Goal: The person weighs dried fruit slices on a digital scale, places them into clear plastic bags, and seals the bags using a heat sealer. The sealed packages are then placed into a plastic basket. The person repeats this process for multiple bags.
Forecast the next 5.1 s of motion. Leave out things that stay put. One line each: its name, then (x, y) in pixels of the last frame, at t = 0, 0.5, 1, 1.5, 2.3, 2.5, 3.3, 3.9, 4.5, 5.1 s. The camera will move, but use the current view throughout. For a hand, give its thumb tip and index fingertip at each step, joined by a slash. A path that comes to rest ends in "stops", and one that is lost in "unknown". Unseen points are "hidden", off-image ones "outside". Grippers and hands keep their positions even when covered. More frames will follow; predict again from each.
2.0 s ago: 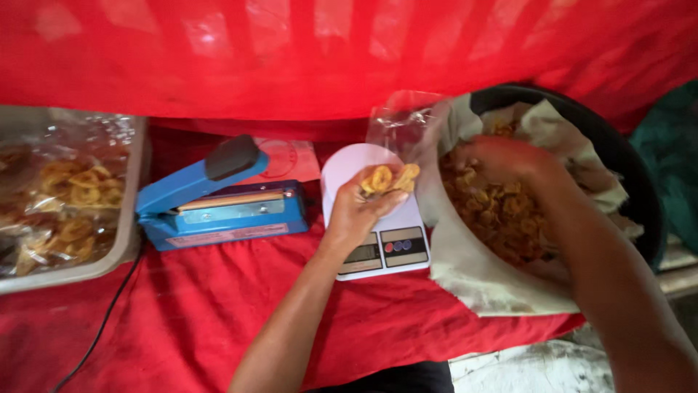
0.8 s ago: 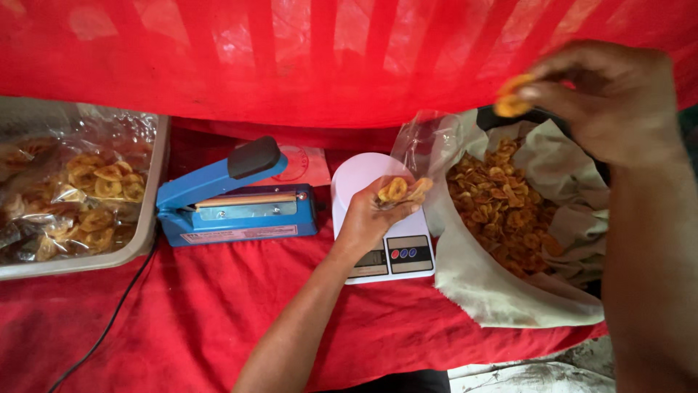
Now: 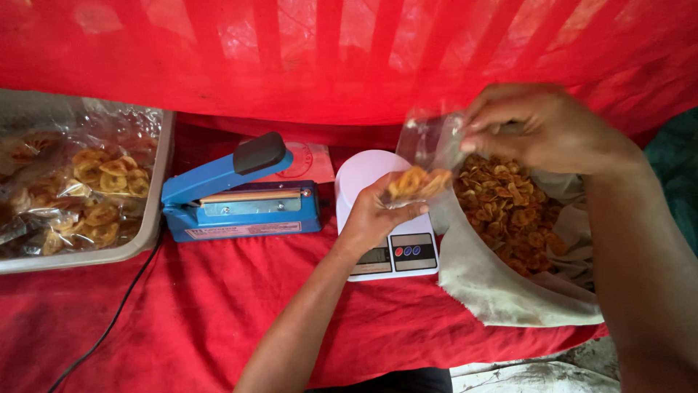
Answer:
clear plastic bag of banana chips: (423, 162) (432, 170) (427, 168) (429, 167) (435, 168) (433, 169) (423, 172) stops
banana chip: hidden hidden hidden hidden (508, 114) (459, 132) hidden hidden hidden hidden
right hand: (470, 152)/(463, 139) (500, 125)/(485, 96) (513, 171)/(502, 166) (522, 167)/(510, 171) (536, 112)/(532, 101) (485, 133)/(475, 115) (495, 139)/(476, 112) (511, 174)/(516, 163) (535, 109)/(529, 99) (472, 169)/(463, 157)

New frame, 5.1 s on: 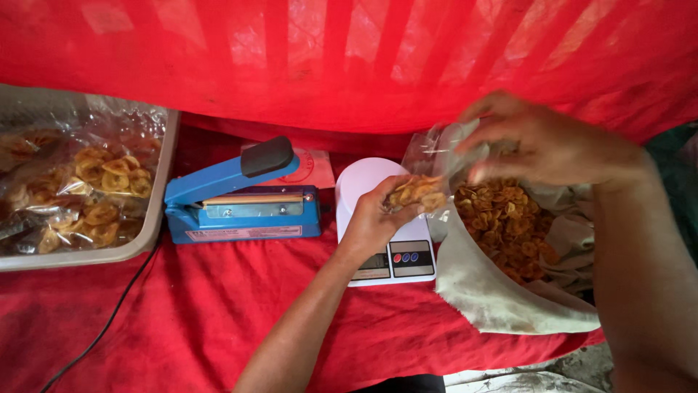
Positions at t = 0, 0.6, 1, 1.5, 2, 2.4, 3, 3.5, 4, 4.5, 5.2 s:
left hand: (421, 209)/(415, 181) (424, 216)/(401, 160) (420, 205)/(415, 183) (420, 206)/(415, 183) (422, 207)/(417, 185) (420, 207)/(416, 185) (423, 216)/(420, 190) (423, 213)/(415, 183) (423, 213)/(399, 159) (418, 207)/(413, 182) (423, 210)/(416, 184)
right hand: (471, 176)/(462, 164) (460, 172)/(453, 157) (506, 162)/(502, 152) (525, 162)/(525, 154) (529, 149)/(524, 138) (505, 153)/(495, 147) (537, 116)/(536, 102) (471, 184)/(462, 161) (460, 167)/(461, 154) (466, 209)/(455, 173) (497, 195)/(498, 183)

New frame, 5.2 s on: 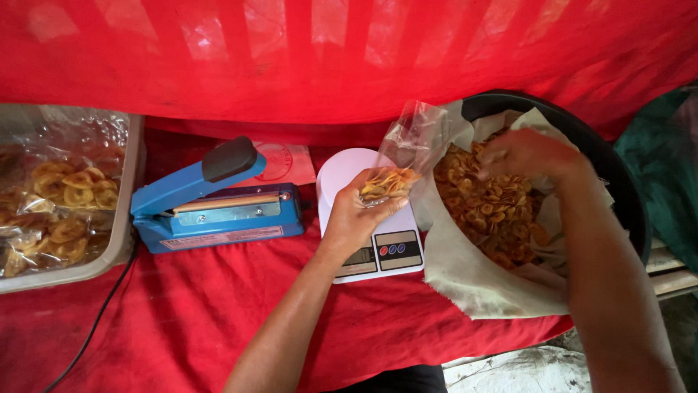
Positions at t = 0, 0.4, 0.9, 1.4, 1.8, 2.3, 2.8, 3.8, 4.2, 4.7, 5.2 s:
clear plastic bag of banana chips: (404, 159) (405, 161) (406, 166) (407, 162) (407, 135) (402, 152) (400, 154) (403, 158) (407, 164) (404, 156) (403, 158)
banana chip: hidden (475, 166) (491, 98) hidden hidden hidden hidden hidden hidden hidden hidden
left hand: (405, 202)/(397, 174) (405, 203)/(398, 175) (405, 207)/(398, 174) (410, 208)/(393, 165) (403, 200)/(344, 139) (404, 197)/(392, 165) (401, 195)/(393, 167) (402, 200)/(392, 170) (406, 207)/(398, 174) (404, 200)/(394, 169) (402, 200)/(390, 170)
right hand: (484, 178)/(485, 166) (482, 166)/(483, 162) (508, 99)/(504, 82) (440, 163)/(433, 154) (444, 137)/(439, 125) (483, 128)/(471, 100) (489, 157)/(484, 144) (479, 146)/(477, 145) (498, 95)/(492, 85) (463, 159)/(468, 148) (476, 162)/(474, 154)

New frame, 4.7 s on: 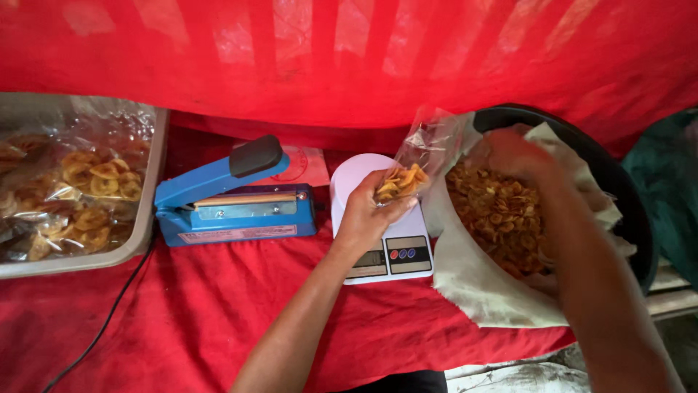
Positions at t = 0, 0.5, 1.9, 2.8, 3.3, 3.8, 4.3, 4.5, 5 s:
clear plastic bag of banana chips: (414, 160) (414, 162) (416, 172) (375, 186) (374, 182) (374, 182) (374, 182) (379, 182) (362, 166)
left hand: (413, 203)/(403, 173) (412, 203)/(400, 174) (411, 210)/(404, 175) (323, 154)/(321, 132) (322, 155)/(328, 138) (319, 152)/(327, 136) (360, 170)/(348, 135) (375, 198)/(374, 166) (342, 154)/(339, 147)
right hand: (470, 166)/(475, 154) (483, 169)/(480, 161) (458, 156)/(416, 145) (394, 232)/(370, 211) (472, 107)/(466, 105) (436, 138)/(432, 133) (446, 160)/(436, 160) (431, 249)/(409, 252) (423, 258)/(396, 262)

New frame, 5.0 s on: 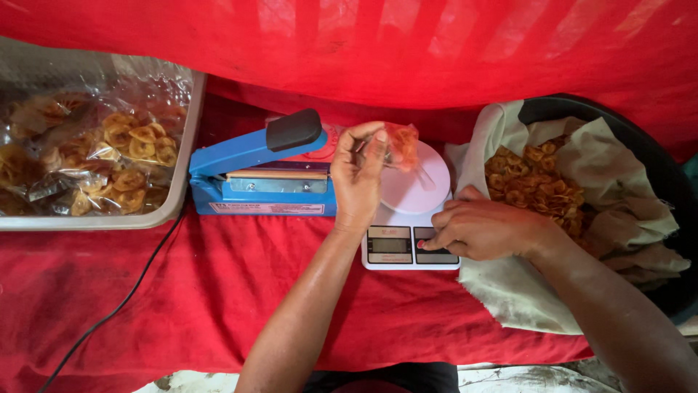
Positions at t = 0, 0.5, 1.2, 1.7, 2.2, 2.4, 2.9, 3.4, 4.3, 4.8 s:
clear plastic bag of banana chips: (401, 151) (403, 151) (409, 156) (435, 177) (428, 178) (427, 176) (410, 171) stops
left hand: (381, 136)/(379, 128) (384, 137)/(381, 127) (394, 142)/(390, 133) (419, 181)/(419, 161) (411, 160)/(414, 151) (412, 183)/(417, 167) (381, 150)/(381, 139) (388, 157)/(389, 144) (396, 163)/(397, 150) (395, 162)/(395, 150)
right hand: (452, 252)/(422, 253) (450, 247)/(426, 253) (430, 199)/(455, 140) (473, 163)/(470, 156) (443, 185)/(445, 172) (437, 210)/(437, 168) (470, 137)/(481, 122) (471, 147)/(472, 134) (505, 201)/(496, 177) (516, 168)/(516, 166)

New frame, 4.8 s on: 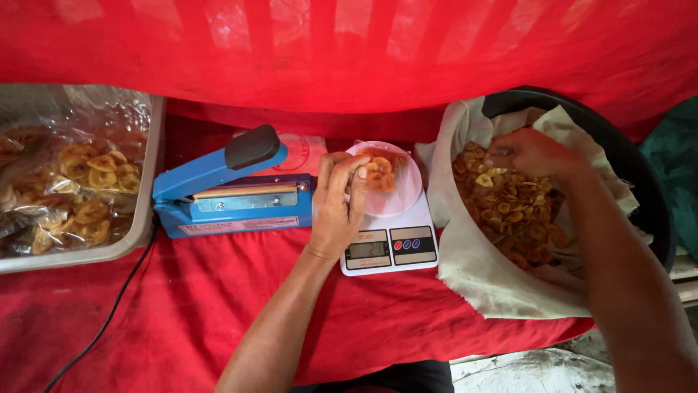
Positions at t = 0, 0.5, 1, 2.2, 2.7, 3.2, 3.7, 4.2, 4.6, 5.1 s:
small banana chip piece: hidden hidden hidden hidden hidden (405, 225) (383, 208) stops
right hand: (486, 165)/(486, 163) (496, 170)/(481, 154) (489, 163)/(482, 155) (479, 170)/(477, 166) (480, 169)/(481, 161) (419, 239)/(414, 231) (440, 175)/(418, 161) (467, 143)/(455, 131) (475, 155)/(478, 144) (474, 176)/(468, 166)

